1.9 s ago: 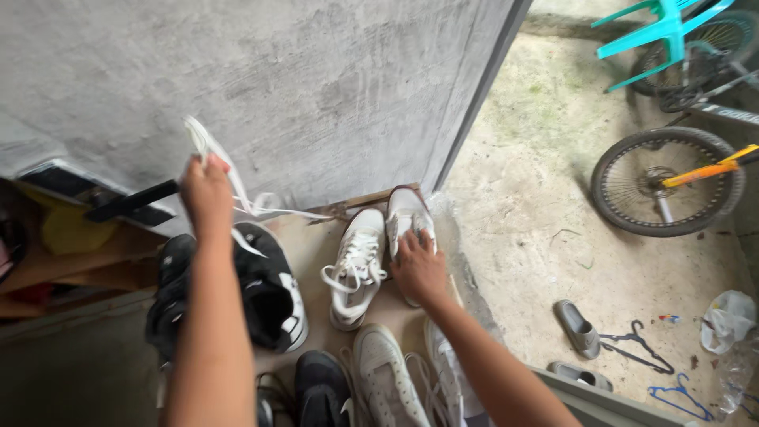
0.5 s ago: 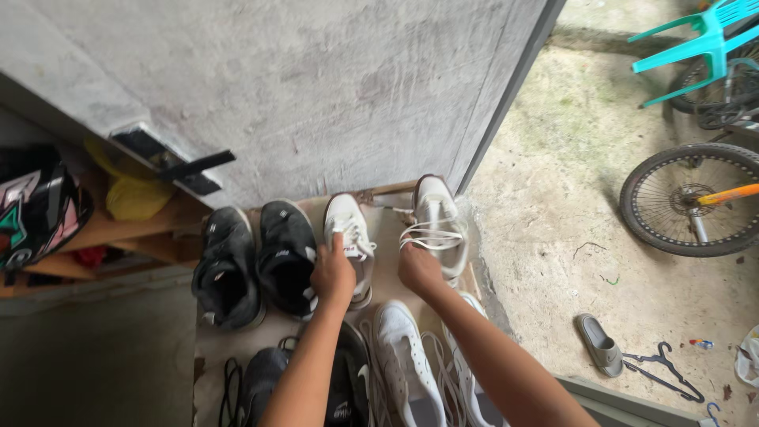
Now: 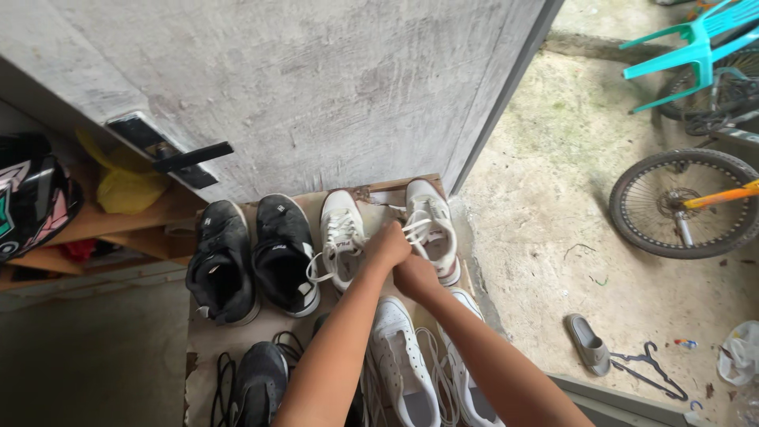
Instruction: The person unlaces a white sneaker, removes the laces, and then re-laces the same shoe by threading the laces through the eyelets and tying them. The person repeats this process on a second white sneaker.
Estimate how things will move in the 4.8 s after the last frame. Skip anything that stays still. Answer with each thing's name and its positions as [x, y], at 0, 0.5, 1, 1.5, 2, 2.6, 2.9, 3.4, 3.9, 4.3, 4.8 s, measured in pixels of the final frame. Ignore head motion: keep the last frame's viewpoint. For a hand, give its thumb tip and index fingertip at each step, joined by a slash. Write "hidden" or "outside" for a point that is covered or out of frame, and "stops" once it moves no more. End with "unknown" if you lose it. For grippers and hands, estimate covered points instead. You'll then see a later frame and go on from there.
white shoelace: [414, 232] [394, 204] [378, 221] stops
white shoelace: [339, 235] [339, 235] [342, 239] [352, 230] [344, 221] [344, 217] [341, 218] [348, 218] [347, 220] [343, 216] [338, 215]
left hand: [403, 240]/[398, 234] [401, 199]/[385, 199] [314, 238]/[320, 233] [340, 250]/[329, 242] [319, 242]/[322, 244] [333, 241]/[332, 235] [311, 215]/[314, 216] [337, 234]/[341, 237] [330, 231]/[325, 226] [329, 230]/[327, 229] [324, 231]/[325, 241]
right hand: [400, 265]/[397, 265] [398, 257]/[408, 256] [380, 270]/[382, 247] [373, 247]/[373, 237] [342, 249]/[343, 241] [346, 244]/[345, 237] [345, 244]/[347, 243] [347, 239]/[350, 239] [353, 223]/[352, 219] [348, 232]/[348, 228] [340, 234]/[339, 226]

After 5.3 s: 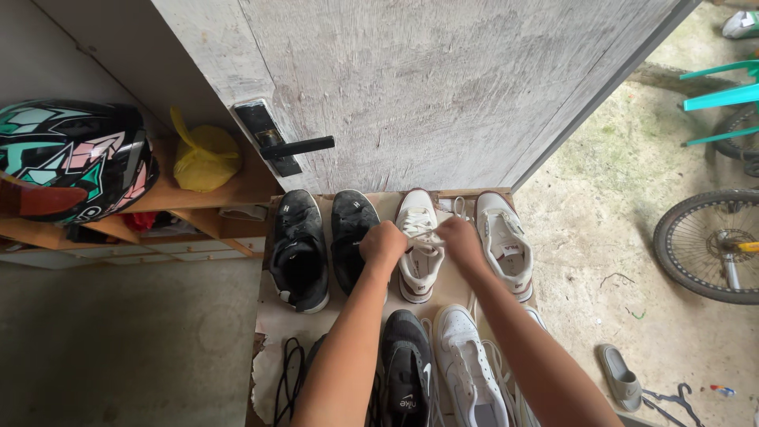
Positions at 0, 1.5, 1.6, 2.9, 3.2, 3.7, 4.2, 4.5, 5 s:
white shoelace: [419, 230] [423, 232] [423, 232] [420, 228] [429, 232] stops
left hand: [395, 236]/[393, 236] [397, 240]/[397, 240] [397, 239]/[396, 237] [434, 279]/[432, 272] [437, 281]/[439, 278] [442, 284]/[441, 280] [443, 279]/[442, 275] [445, 280]/[443, 275] [421, 239]/[416, 228]
right hand: [438, 232]/[439, 232] [456, 198]/[452, 191] [456, 199]/[458, 187] [443, 236]/[444, 233] [460, 239]/[461, 238] [461, 240]/[463, 238] [448, 223]/[450, 221] [472, 197]/[477, 200] [437, 259]/[433, 256]

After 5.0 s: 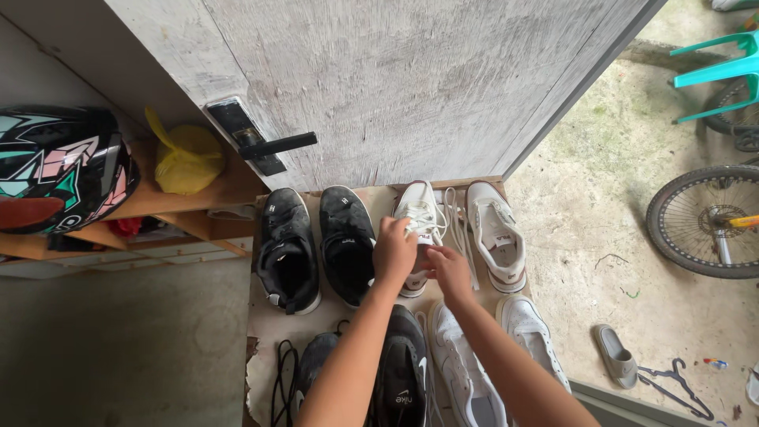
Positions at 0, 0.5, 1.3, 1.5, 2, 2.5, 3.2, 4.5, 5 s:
white sneaker with maroon trim: [419, 232] [414, 234] [398, 229] [399, 228] [398, 231] [394, 228] [404, 238] [401, 228] [397, 229]
white shoelace: [422, 221] [412, 222] [396, 233] [408, 233] [407, 233] [407, 236] [407, 223] [409, 233] [407, 242]
left hand: [413, 233]/[407, 223] [393, 224]/[401, 227] [346, 215]/[340, 199] [409, 233]/[413, 230] [419, 238]/[414, 234] [419, 223]/[422, 231] [426, 153]/[419, 169] [411, 272]/[407, 271] [398, 286]/[396, 288]
right hand: [430, 253]/[425, 250] [414, 274]/[429, 246] [424, 237]/[415, 232] [430, 250]/[418, 241] [423, 252]/[420, 252] [417, 252]/[413, 251] [420, 253]/[417, 253] [438, 248]/[415, 238] [433, 246]/[411, 235]

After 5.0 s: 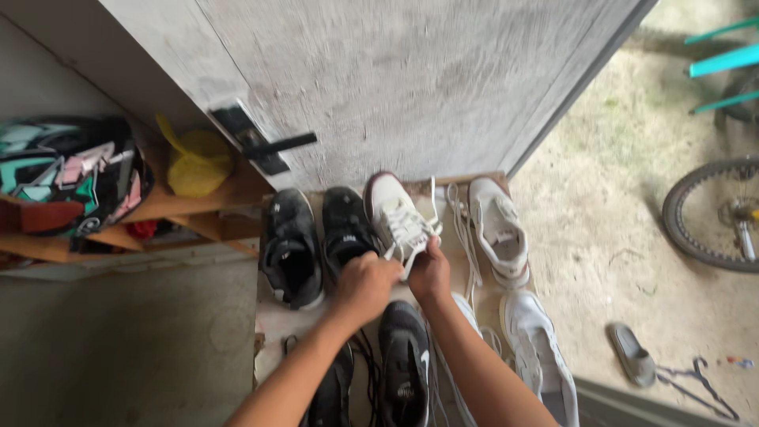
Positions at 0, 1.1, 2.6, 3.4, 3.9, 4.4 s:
white shoelace: [403, 231] [402, 227] [403, 218] [407, 216] [416, 216] [404, 210]
left hand: [396, 274]/[395, 276] [382, 271]/[384, 274] [405, 231]/[394, 227] [425, 211]/[422, 205] [416, 195]/[424, 187] [456, 193]/[463, 189]
right hand: [433, 236]/[411, 226] [433, 232]/[416, 227] [427, 234]/[409, 226] [392, 252]/[400, 232] stops

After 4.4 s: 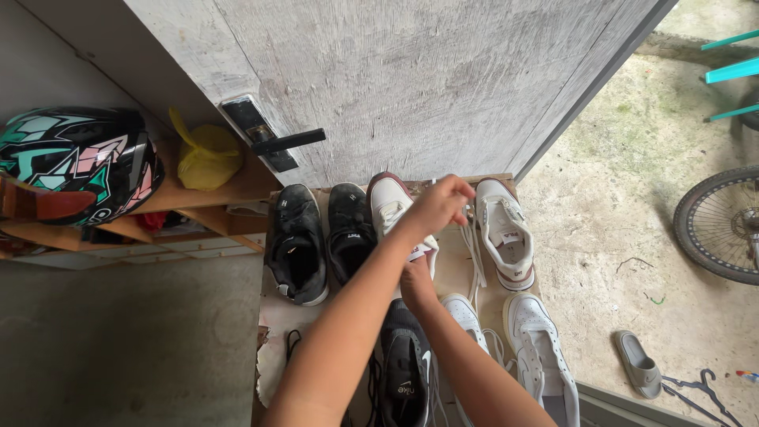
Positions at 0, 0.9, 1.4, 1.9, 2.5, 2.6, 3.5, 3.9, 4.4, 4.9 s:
white shoelace: [409, 213] [403, 214] [408, 212] [407, 217] [406, 212] [407, 212] [379, 223] [397, 224] [395, 223] [394, 214]
left hand: [461, 198]/[469, 195] [398, 240]/[397, 240] [405, 232]/[401, 232] [405, 236]/[403, 235] [406, 230]/[404, 227] [406, 229]/[403, 228] [319, 165]/[297, 154] [405, 234]/[401, 235] [416, 231]/[401, 229] [520, 185]/[483, 198]
right hand: [394, 254]/[403, 232] [396, 249]/[398, 232] [398, 247]/[401, 227] [403, 248]/[405, 231] [397, 242]/[396, 237] [399, 242]/[398, 236] [407, 253]/[401, 238] [410, 253]/[403, 242] [405, 256]/[406, 243] [406, 250]/[401, 240]

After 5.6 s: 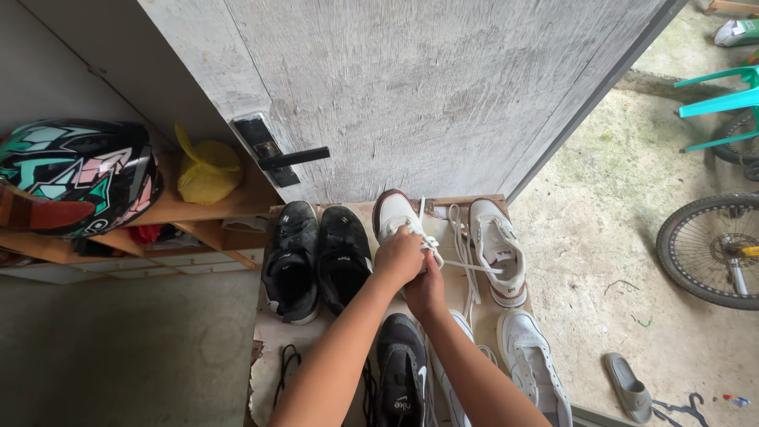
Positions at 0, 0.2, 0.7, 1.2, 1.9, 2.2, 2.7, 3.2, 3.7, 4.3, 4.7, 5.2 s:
white shoelace: [422, 238] [421, 237] [430, 256] [408, 246] [408, 248] [405, 248] [417, 242] [410, 237] [408, 240] [397, 242] [402, 243] [420, 237]
left hand: [418, 252]/[415, 246] [424, 253]/[415, 247] [448, 241]/[427, 258] [381, 312]/[385, 312] [364, 312]/[362, 318] [355, 285]/[360, 295] [409, 226]/[405, 229] [400, 255]/[395, 249] [392, 253]/[386, 246] [337, 232]/[339, 231] [335, 218]/[336, 224] [413, 235]/[408, 233]
right hand: [430, 252]/[413, 243] [432, 253]/[413, 245] [430, 256]/[419, 251] [431, 247]/[415, 241] [427, 252]/[426, 245] [429, 250]/[426, 244] [428, 251]/[421, 244] [427, 248]/[417, 243] [406, 259]/[407, 248] [417, 258]/[419, 248] stops

